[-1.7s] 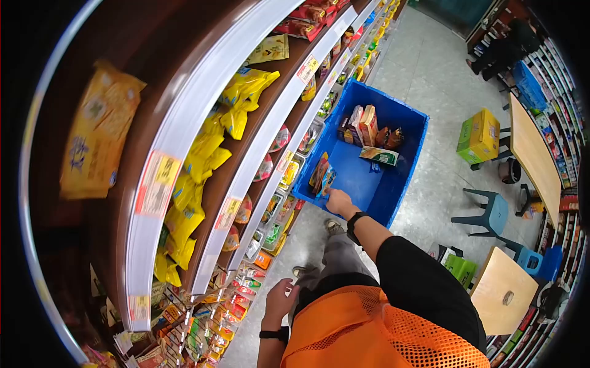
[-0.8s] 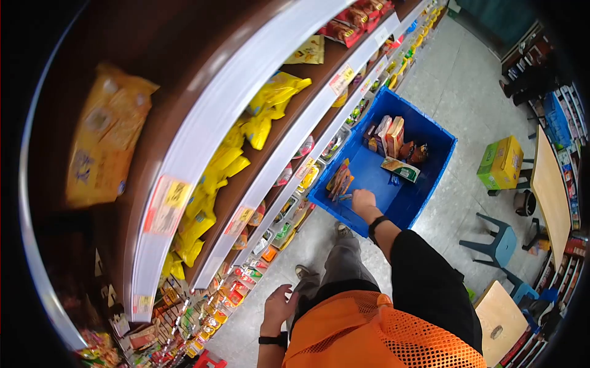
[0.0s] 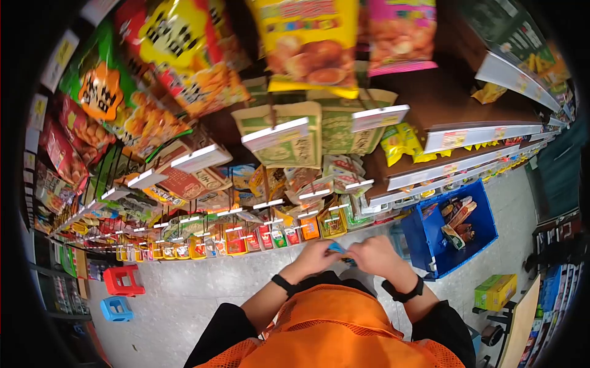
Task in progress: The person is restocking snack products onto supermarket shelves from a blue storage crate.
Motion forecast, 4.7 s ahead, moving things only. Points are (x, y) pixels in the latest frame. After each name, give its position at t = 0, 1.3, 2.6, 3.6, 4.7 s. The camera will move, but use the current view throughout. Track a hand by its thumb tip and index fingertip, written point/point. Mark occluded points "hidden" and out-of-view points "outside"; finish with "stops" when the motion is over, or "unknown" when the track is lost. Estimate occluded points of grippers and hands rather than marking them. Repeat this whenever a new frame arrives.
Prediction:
blue peanut bag: (337, 249) (246, 233) (248, 225) (245, 206) hidden
left hand: (339, 257)/(340, 245) (231, 229)/(233, 228) (233, 222)/(234, 219) (233, 211)/(234, 210) (379, 257)/(374, 258)
right hand: (351, 252)/(357, 252) (257, 222)/(261, 226) (255, 213)/(261, 220) (258, 205)/(265, 204) (434, 234)/(435, 227)

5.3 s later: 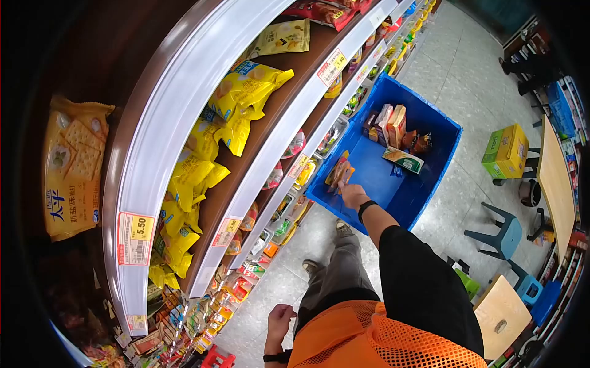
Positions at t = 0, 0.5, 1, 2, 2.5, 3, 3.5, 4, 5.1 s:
orange peanut bag: (344, 177) (355, 185) (330, 226) (217, 358) (215, 346) (200, 334) (194, 334) (190, 330) hidden
left hand: (291, 306)/(291, 307) (294, 303)/(292, 301) (272, 313)/(268, 306) (216, 360)/(215, 356) (214, 348)/(214, 346) (196, 337)/(198, 335) (189, 337)/(190, 334) (185, 333)/(187, 331) (208, 322)/(211, 325)
right hand: (347, 193)/(342, 182) (357, 196)/(357, 192) (345, 225)/(348, 224) (199, 354)/(196, 349) (215, 340)/(218, 338) (199, 331)/(202, 329) (192, 332)/(193, 328) (187, 330)/(190, 326) (234, 309)/(236, 305)

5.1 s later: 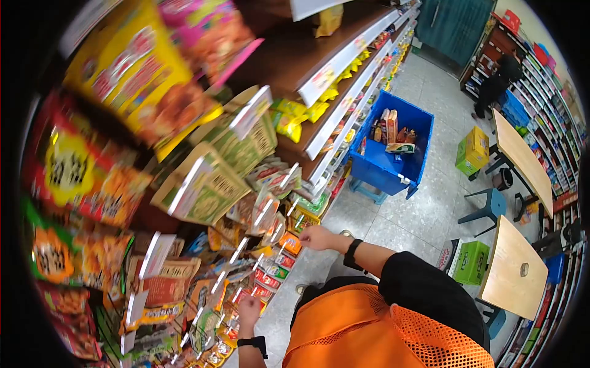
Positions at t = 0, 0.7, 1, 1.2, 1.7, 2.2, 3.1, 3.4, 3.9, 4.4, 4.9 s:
red-edged clear peanut bag: hidden (372, 142) (371, 142) (368, 142) (398, 118) (344, 218) (260, 320) (253, 335) (222, 359) (203, 352) (199, 348)
left hand: (247, 292)/(249, 300) (350, 235)/(345, 238) (343, 234)/(339, 236) (339, 230)/(336, 233) (361, 192)/(356, 186) (347, 225)/(339, 212) (256, 322)/(252, 318) (250, 338)/(246, 334) (221, 360)/(220, 361) (202, 356)/(198, 354) (199, 354)/(193, 351)
right hand: (300, 245)/(300, 243) (375, 155)/(371, 155) (368, 154)/(364, 154) (368, 155)/(367, 157) (399, 122)/(398, 122) (350, 209)/(353, 206) (270, 319)/(260, 313) (263, 332)/(254, 327) (228, 358)/(226, 352) (210, 352)/(211, 344) (208, 348)/(208, 343)

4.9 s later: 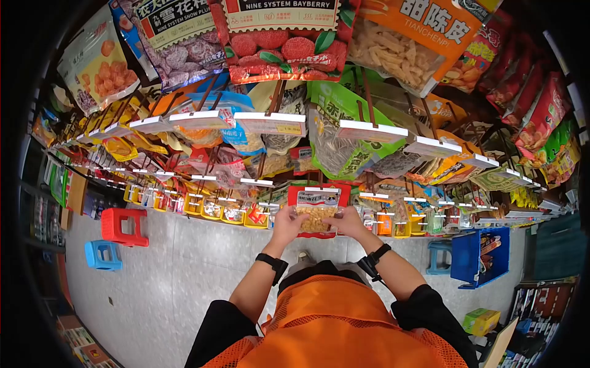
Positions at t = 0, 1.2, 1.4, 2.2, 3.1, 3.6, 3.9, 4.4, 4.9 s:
red-edged clear peanut bag: (316, 210) (313, 207) (314, 207) (320, 186) hidden hidden hidden hidden hidden
left hand: (306, 214)/(303, 204) (306, 209)/(301, 200) (306, 209)/(301, 201) (299, 197)/(290, 187) (426, 253)/(424, 249) (455, 269)/(453, 263) (468, 259)/(467, 254) (476, 254)/(475, 249) (466, 271)/(462, 266)
right hand: (326, 220)/(329, 216) (324, 213)/(325, 208) (326, 214)/(328, 209) (342, 209)/(344, 207) (447, 265)/(446, 265) (472, 278)/(470, 279) (486, 268)/(485, 266) (489, 254)/(489, 249) (476, 241)/(475, 236)

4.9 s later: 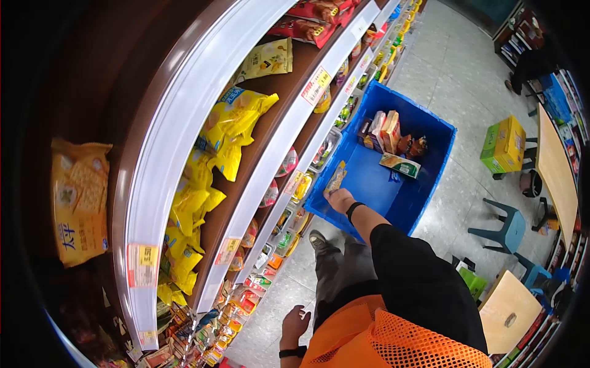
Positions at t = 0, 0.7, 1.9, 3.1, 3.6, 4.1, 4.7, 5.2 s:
yellow-edged clear peanut bag: (336, 179) (341, 184) outside outside outside (191, 366) (192, 366) (189, 357)
left hand: (309, 311)/(302, 306) (317, 309)/(310, 303) outside outside outside outside/(192, 367) (195, 367)/(192, 366) (193, 362)/(192, 359)
right hand: (332, 199)/(327, 191) (345, 191)/(344, 189) outside outside outside/(198, 366) outside/(194, 365) (189, 367)/(192, 364) (191, 361)/(192, 355)

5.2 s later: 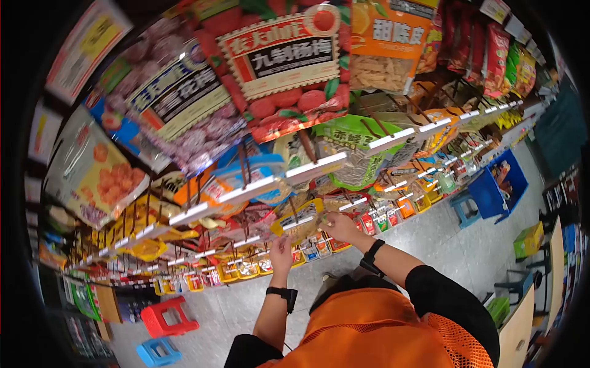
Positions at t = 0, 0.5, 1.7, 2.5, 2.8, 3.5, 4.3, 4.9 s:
left hand: (290, 238)/(286, 235) (341, 259)/(339, 256) (490, 244)/(488, 242) (523, 225)/(521, 223) (536, 218)/(534, 216) (512, 190)/(507, 195) (504, 194)/(499, 196) (503, 195)/(493, 196)
right hand: (319, 224)/(326, 219) (390, 243)/(391, 240) (506, 254)/(506, 253) (528, 259)/(528, 259) (539, 249)/(539, 249) (546, 216)/(545, 217) (548, 203)/(547, 203) (542, 194)/(541, 193)

